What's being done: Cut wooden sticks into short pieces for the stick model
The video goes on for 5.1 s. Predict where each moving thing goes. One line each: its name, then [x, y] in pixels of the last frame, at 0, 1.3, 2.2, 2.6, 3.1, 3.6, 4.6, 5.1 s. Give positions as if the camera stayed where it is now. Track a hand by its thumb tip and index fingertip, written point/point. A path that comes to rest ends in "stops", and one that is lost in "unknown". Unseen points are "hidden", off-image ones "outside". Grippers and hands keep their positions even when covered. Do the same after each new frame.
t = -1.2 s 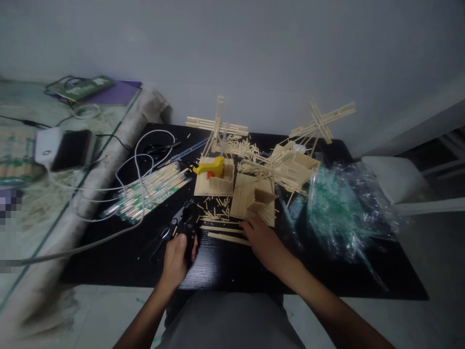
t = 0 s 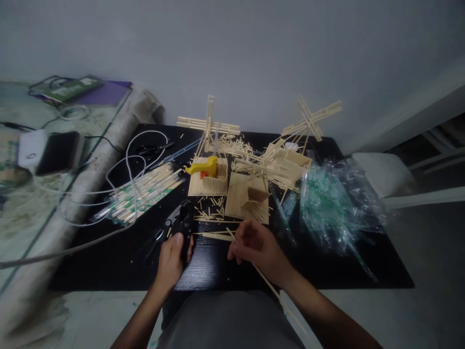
black cutting pliers: [183, 228] [213, 240] [216, 242] [216, 242] [215, 241] [216, 241] [180, 226] [184, 232]
thin round wooden stick: [253, 264] [236, 240] hidden hidden hidden hidden [272, 256] [231, 230]
left hand: [181, 232]/[193, 245] [209, 249]/[202, 252] [212, 250]/[206, 248] [212, 249]/[206, 249] [211, 248]/[205, 250] [211, 249]/[206, 248] [180, 225]/[189, 252] [197, 240]/[201, 244]
right hand: [233, 246]/[243, 238] [230, 235]/[228, 241] [235, 235]/[240, 252] [234, 235]/[235, 251] [234, 232]/[233, 249] [233, 233]/[233, 251] [265, 217]/[262, 215] [262, 222]/[270, 228]

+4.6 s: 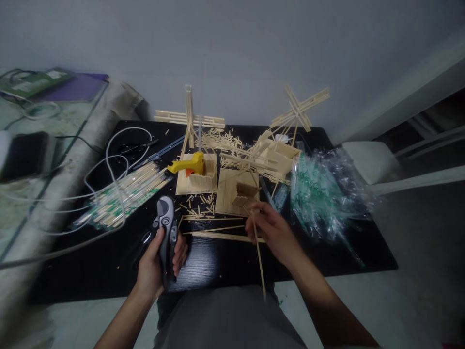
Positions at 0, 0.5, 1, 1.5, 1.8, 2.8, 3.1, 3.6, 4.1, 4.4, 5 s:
black cutting pliers: [166, 228] [172, 234] [118, 224] [88, 224] [96, 219] [61, 223] [73, 223] [79, 217] [140, 215] [154, 213] [159, 222]
thin round wooden stick: [259, 253] [219, 228] [185, 236] [169, 228] [173, 225] [163, 230] [167, 227] [169, 225] [192, 233] [197, 231] [206, 224]
flat wooden strip: [227, 238] [227, 238] [227, 238] [227, 237] [226, 237] [226, 241] [226, 243] [227, 238] [222, 246] [223, 244] [229, 238]
left hand: [166, 227]/[178, 253] [186, 241]/[191, 244] [146, 226]/[142, 240] [134, 221]/[121, 242] [138, 218]/[128, 236] [120, 219]/[109, 240] [127, 219]/[116, 239] [134, 217]/[118, 243] [166, 219]/[161, 234] [175, 220]/[171, 231] [166, 228]/[162, 232]
right hand: [253, 213]/[251, 211] [251, 218]/[260, 223] [219, 247]/[219, 244] [228, 234]/[218, 234] [228, 234]/[219, 238] [227, 239]/[223, 243] [228, 240]/[223, 245] [226, 237]/[222, 237] [220, 245]/[219, 247] [220, 241]/[221, 245] [225, 236]/[228, 241]

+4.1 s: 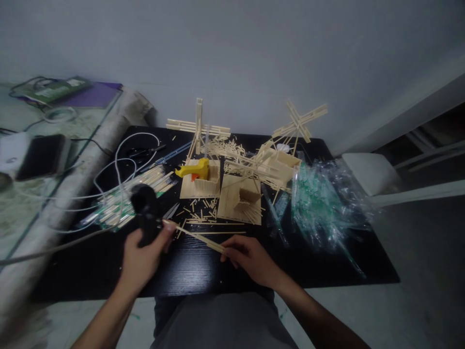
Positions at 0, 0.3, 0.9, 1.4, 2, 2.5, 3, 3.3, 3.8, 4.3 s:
black cutting pliers: [147, 215] [160, 215] [163, 223] [176, 234] [204, 243] [205, 242] [205, 243] [205, 244] [199, 235] [185, 244]
thin round wooden stick: [195, 236] [200, 234] [209, 227] [216, 218] [205, 217] [201, 215] [201, 215] [202, 215] [192, 210] [191, 219]
flat wooden strip: [224, 250] [225, 248] [231, 243] [233, 238] [223, 232] [221, 228] [220, 229] [220, 229] [234, 235] [238, 250]
left hand: [171, 221]/[165, 235] [179, 222]/[175, 233] [171, 230]/[165, 234] [182, 238]/[180, 232] [200, 254]/[209, 227] [200, 255]/[211, 227] [197, 256]/[210, 229] [195, 257]/[209, 229] [196, 245]/[201, 221] [191, 249]/[184, 247]
right hand: [222, 249]/[220, 252] [222, 245]/[222, 250] [228, 240]/[230, 245] [234, 235]/[234, 244] [230, 234]/[229, 251] [231, 233]/[233, 254] [229, 233]/[232, 256] [228, 235]/[227, 251] [222, 235]/[236, 253] [224, 250]/[213, 243]

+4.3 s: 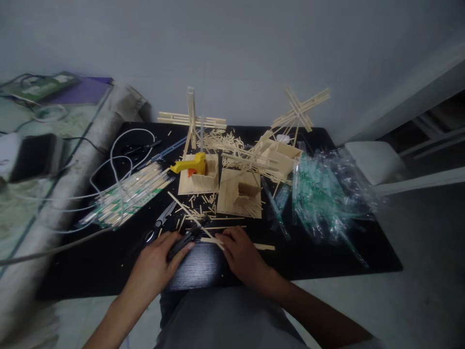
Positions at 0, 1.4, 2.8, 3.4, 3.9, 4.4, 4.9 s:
black cutting pliers: [185, 240] [176, 223] [162, 227] [151, 230] [151, 233] [159, 221] [186, 227]
thin round wooden stick: [190, 215] [207, 245] [200, 240] [195, 235] [196, 236] [198, 231] [208, 233]
flat wooden strip: [238, 244] [237, 242] [237, 242] [224, 243] [224, 244] [224, 241] [223, 241]
left hand: [191, 245]/[184, 243] [191, 233]/[189, 233] [183, 230]/[182, 234] [176, 227]/[178, 229] [176, 229]/[177, 231] [180, 223]/[180, 225] [197, 231]/[195, 232]
right hand: [225, 244]/[214, 238] [215, 279]/[205, 261] [249, 216]/[246, 215] [226, 240]/[221, 248] [223, 245]/[219, 246] [224, 242]/[221, 244] [221, 241]/[217, 243]

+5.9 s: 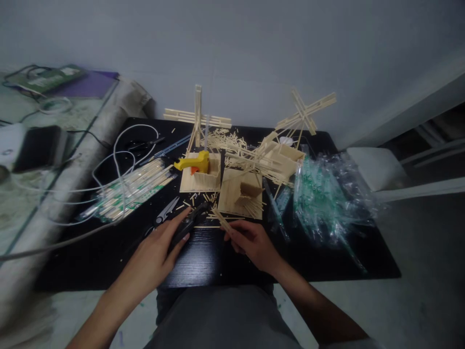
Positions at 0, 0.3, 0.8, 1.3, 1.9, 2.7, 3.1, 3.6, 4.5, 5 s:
black cutting pliers: [187, 225] [201, 235] [203, 235] [195, 229] [192, 239] [198, 246] [182, 231] [177, 228] [175, 227] [172, 229]
thin round wooden stick: [222, 219] [215, 221] [216, 221] [222, 227] [221, 241] [237, 254] [244, 228] [251, 200] hidden hidden
flat wooden strip: [230, 230] [221, 225] [222, 225] [229, 232] [232, 240] [236, 240] stops
thin round wooden stick: [213, 228] [213, 228] [213, 228] [213, 228] [213, 228] [213, 228] [213, 228] [213, 228] [213, 228] [218, 219]
left hand: [186, 237]/[188, 209] [198, 244]/[206, 217] [197, 246]/[207, 217] [195, 238]/[200, 213] [197, 243]/[190, 241] [201, 247]/[190, 261] [179, 238]/[179, 258] [176, 235]/[180, 253] [174, 234]/[179, 253] [171, 234]/[177, 252]
right hand: [228, 229]/[222, 235] [226, 230]/[222, 244] [227, 227]/[230, 246] [228, 231]/[224, 240] [224, 238]/[220, 231] [224, 245]/[218, 231] [217, 224]/[216, 203] [257, 204]/[259, 202] [244, 227]/[242, 228] [246, 219]/[243, 225]

